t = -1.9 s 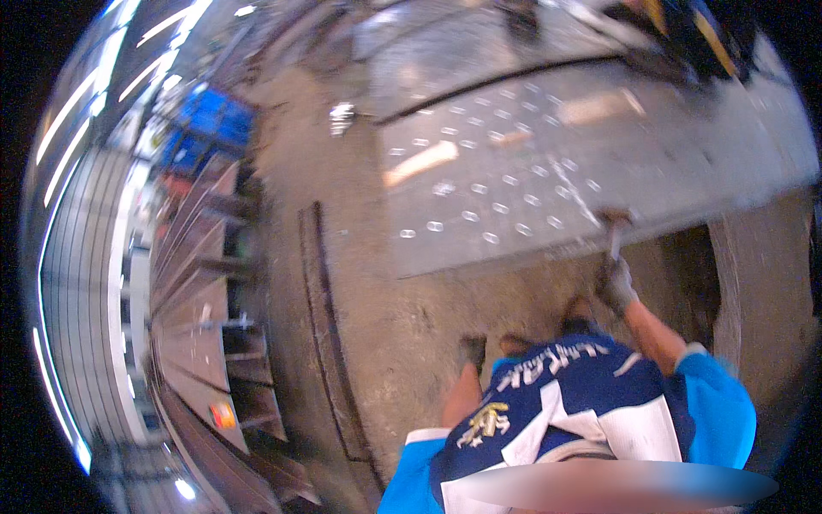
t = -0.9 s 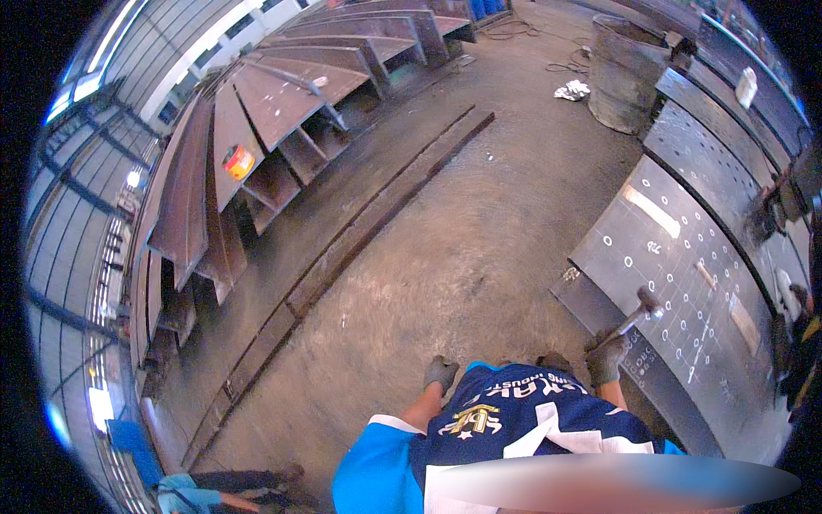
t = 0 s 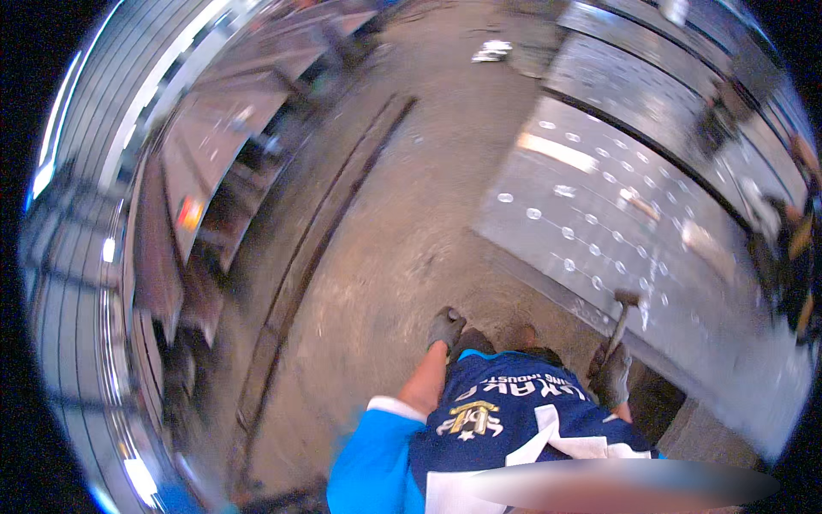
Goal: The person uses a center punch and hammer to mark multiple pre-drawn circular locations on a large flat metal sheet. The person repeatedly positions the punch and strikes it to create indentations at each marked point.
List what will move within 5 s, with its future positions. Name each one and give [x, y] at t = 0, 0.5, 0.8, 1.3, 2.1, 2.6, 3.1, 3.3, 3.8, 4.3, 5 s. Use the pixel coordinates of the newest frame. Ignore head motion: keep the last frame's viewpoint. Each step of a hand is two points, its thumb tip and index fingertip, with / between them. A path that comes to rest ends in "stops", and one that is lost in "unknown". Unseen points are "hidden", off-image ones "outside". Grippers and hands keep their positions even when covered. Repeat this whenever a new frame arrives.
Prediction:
metal hammer: [620, 319] [628, 339] [644, 329] [617, 330] [657, 343] [659, 356] [699, 379] [689, 379] [693, 381] [748, 402] [734, 424]
steel center punch: [452, 316] hidden hidden hidden hidden [602, 363] [678, 351] [679, 347] [719, 329] [735, 329] [763, 350]
left hand: [461, 325]/[454, 321] [472, 352]/[462, 348] [478, 336]/[471, 330] [474, 326]/[477, 318] [528, 340]/[527, 333] [615, 360]/[613, 357] [691, 348]/[689, 346] [690, 345]/[688, 341] [721, 339]/[719, 334] [742, 338]/[738, 320] [763, 359]/[760, 354]
right hand: [620, 346]/[608, 353] [620, 354]/[610, 362] [634, 351]/[620, 355] [598, 347]/[594, 353] [640, 365]/[640, 361] [647, 380]/[648, 377] [683, 389]/[681, 386] [673, 398]/[671, 395] [680, 401]/[681, 398] [736, 415]/[734, 412] [727, 431]/[725, 431]

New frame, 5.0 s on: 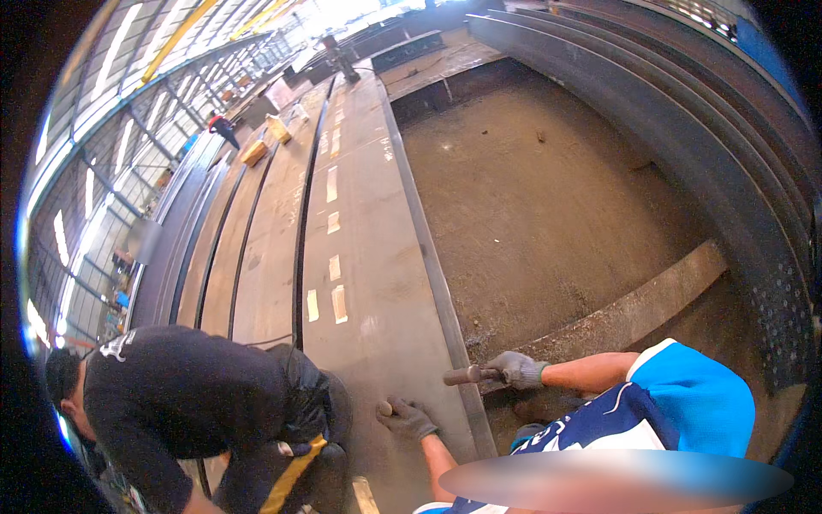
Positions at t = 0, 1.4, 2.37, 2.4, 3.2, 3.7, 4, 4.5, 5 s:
metal hammer: [477, 375] [474, 340] [479, 281] [480, 277] [455, 229] [455, 234] [454, 220] [434, 183] [407, 143]
steel center punch: [385, 409] [395, 424] [417, 407] [413, 406] [411, 405] [424, 426] [417, 429] [357, 265] [378, 169]
left hand: [391, 399]/[391, 406] [397, 410]/[397, 415] [407, 390]/[408, 400] [407, 389]/[407, 400] [409, 393]/[408, 404] [415, 404]/[415, 420] [397, 412]/[398, 421] [355, 247]/[357, 259] [376, 156]/[378, 164]
right hand: [492, 383]/[492, 377] [491, 343]/[494, 344] [485, 284]/[493, 287] [486, 282]/[492, 285] [463, 241]/[464, 238] [471, 226]/[473, 227] [459, 221]/[468, 225] [436, 175]/[439, 184] [422, 131]/[421, 134]

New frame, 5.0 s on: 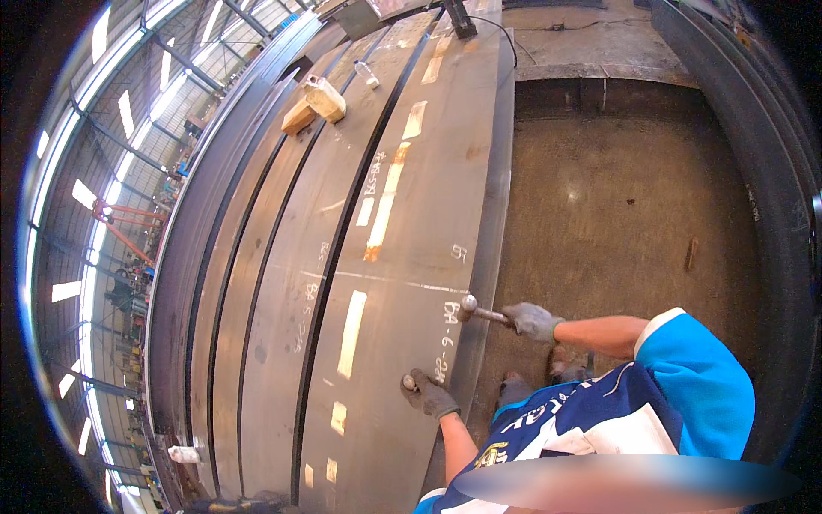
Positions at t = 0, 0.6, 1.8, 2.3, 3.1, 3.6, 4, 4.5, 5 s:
metal hammer: [483, 312] [505, 257] [413, 216] stops
steel center punch: [410, 382] [396, 288] [416, 239] [415, 224] stops
left hand: [412, 371]/[412, 376] [400, 281]/[403, 287] [421, 229]/[426, 241] [421, 241]/[414, 256] [505, 367]/[499, 379] [636, 391]/[647, 395] [569, 427]/[579, 436] outside outside
right hand: [511, 324]/[509, 321] [528, 270]/[530, 268] [511, 167]/[506, 172] [492, 171]/[484, 180] [431, 233]/[417, 232] [420, 225]/[401, 221] [388, 266]/[367, 258] outside outside

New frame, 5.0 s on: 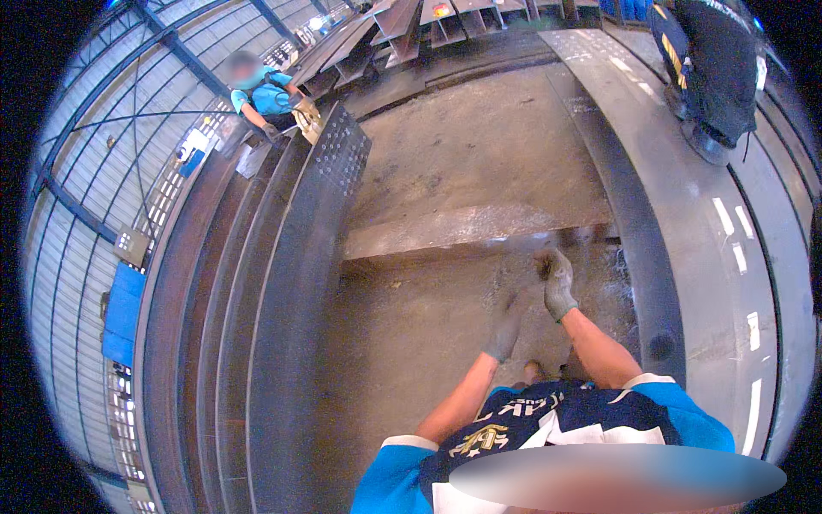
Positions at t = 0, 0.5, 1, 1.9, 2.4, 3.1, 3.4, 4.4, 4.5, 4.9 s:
pair of grey work gloves: hidden hidden [528, 251] [547, 241] [562, 357] outside outside hidden hidden hidden
left hand: [529, 298]/[528, 286] [499, 278]/[490, 268] [544, 263]/[539, 249] [549, 262]/[543, 247] [553, 358]/[557, 349] outside outside unknown
right hand: [548, 257]/[538, 263] [511, 234]/[504, 242] [548, 200]/[542, 202] [576, 238]/[563, 231] [587, 345]/[583, 334] outside outside outside outside outside

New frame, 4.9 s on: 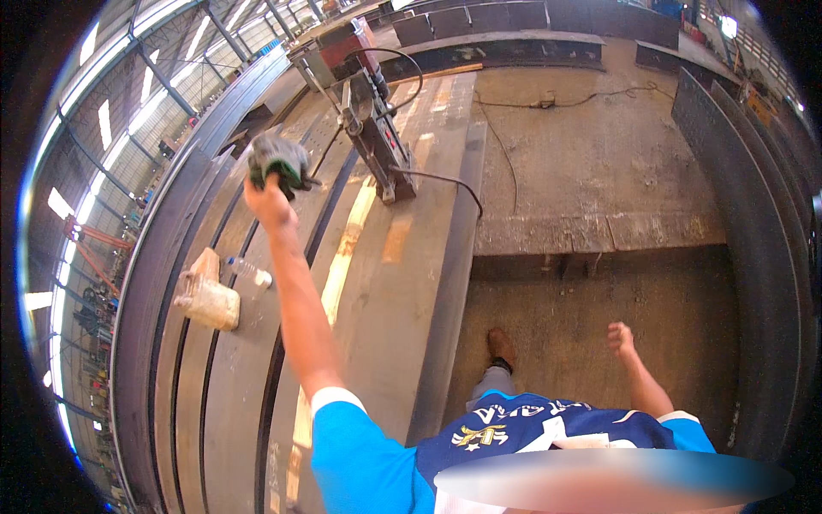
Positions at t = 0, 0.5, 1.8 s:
pair of grey work gloves: [279, 162] [312, 83] [323, 108]
left hand: [275, 169]/[261, 158] [303, 100]/[294, 87] [310, 119]/[316, 104]
right hand: [614, 326]/[608, 327] [598, 341]/[595, 344] [580, 319]/[578, 308]

